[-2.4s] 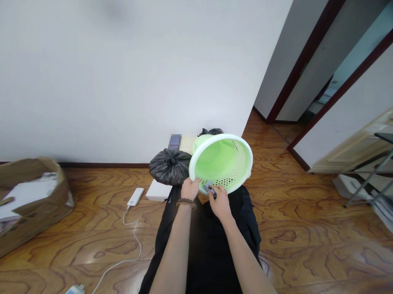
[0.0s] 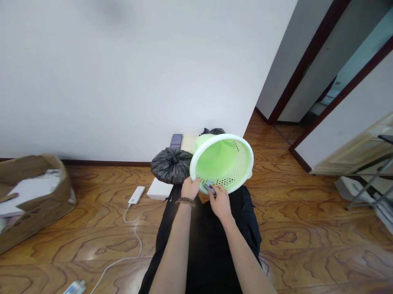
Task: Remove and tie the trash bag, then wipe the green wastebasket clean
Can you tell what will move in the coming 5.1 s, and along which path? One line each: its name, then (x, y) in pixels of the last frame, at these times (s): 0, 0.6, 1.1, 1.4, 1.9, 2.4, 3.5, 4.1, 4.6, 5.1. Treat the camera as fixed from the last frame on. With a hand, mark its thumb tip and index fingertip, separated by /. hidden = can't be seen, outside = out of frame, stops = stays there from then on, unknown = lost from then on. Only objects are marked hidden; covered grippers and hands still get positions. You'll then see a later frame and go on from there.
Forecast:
small gray cloth: (209, 188) (218, 187) (218, 186) (211, 187) (211, 187) (211, 186) (213, 185) (216, 186) (224, 185) (220, 186)
left hand: (200, 179)/(200, 180) (199, 179)/(200, 178) (199, 179)/(200, 179) (201, 179)/(201, 179) (201, 181)/(202, 180) (203, 179)/(204, 179) (207, 173)/(203, 175) (199, 175)/(197, 173) (200, 177)/(199, 175) (202, 178)/(200, 175)
right hand: (213, 191)/(212, 185) (220, 190)/(219, 185) (219, 191)/(218, 185) (213, 191)/(213, 185) (215, 192)/(213, 186) (213, 196)/(214, 187) (215, 195)/(213, 184) (217, 196)/(216, 185) (224, 190)/(223, 184) (222, 190)/(220, 184)

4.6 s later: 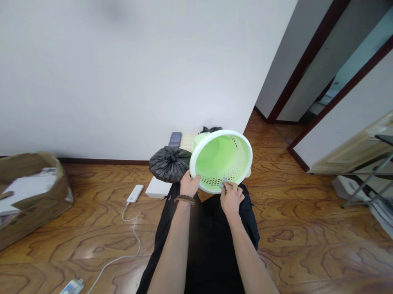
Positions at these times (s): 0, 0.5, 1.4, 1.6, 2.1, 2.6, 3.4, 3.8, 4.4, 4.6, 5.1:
small gray cloth: (223, 184) (219, 185) (219, 185) (219, 185) (223, 185) (220, 185) (211, 183) (217, 182) (219, 183) (219, 182) (215, 184)
right hand: (223, 189)/(222, 182) (221, 189)/(219, 183) (220, 188)/(218, 181) (220, 189)/(219, 181) (222, 190)/(220, 183) (222, 188)/(220, 182) (212, 194)/(210, 182) (218, 193)/(215, 184) (220, 193)/(217, 184) (220, 193)/(217, 185) (216, 187)/(213, 183)

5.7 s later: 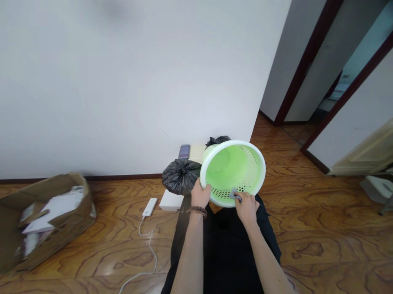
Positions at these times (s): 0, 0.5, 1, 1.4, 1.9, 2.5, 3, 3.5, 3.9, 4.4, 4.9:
small gray cloth: (235, 194) (226, 196) (228, 192) (222, 195) (234, 190) (226, 191) (219, 192) (230, 191) (230, 193) (222, 194) (220, 192)
right hand: (237, 199)/(233, 194) (227, 199)/(226, 195) (229, 195)/(228, 191) (224, 199)/(221, 193) (240, 193)/(236, 191) (232, 193)/(227, 191) (220, 194)/(218, 190) (234, 193)/(232, 190) (234, 195)/(231, 192) (228, 196)/(222, 192) (225, 194)/(219, 190)

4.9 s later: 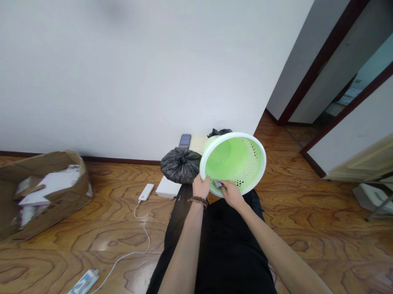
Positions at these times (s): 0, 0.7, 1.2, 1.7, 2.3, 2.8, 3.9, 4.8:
small gray cloth: (219, 184) (222, 186) (221, 184) (221, 184) (220, 182) (226, 184) (226, 187) (234, 180)
right hand: (223, 187)/(218, 182) (225, 187)/(224, 186) (222, 186)/(221, 185) (222, 185)/(222, 183) (222, 185)/(222, 183) (228, 189)/(228, 183) (226, 198)/(226, 187) (238, 184)/(235, 182)

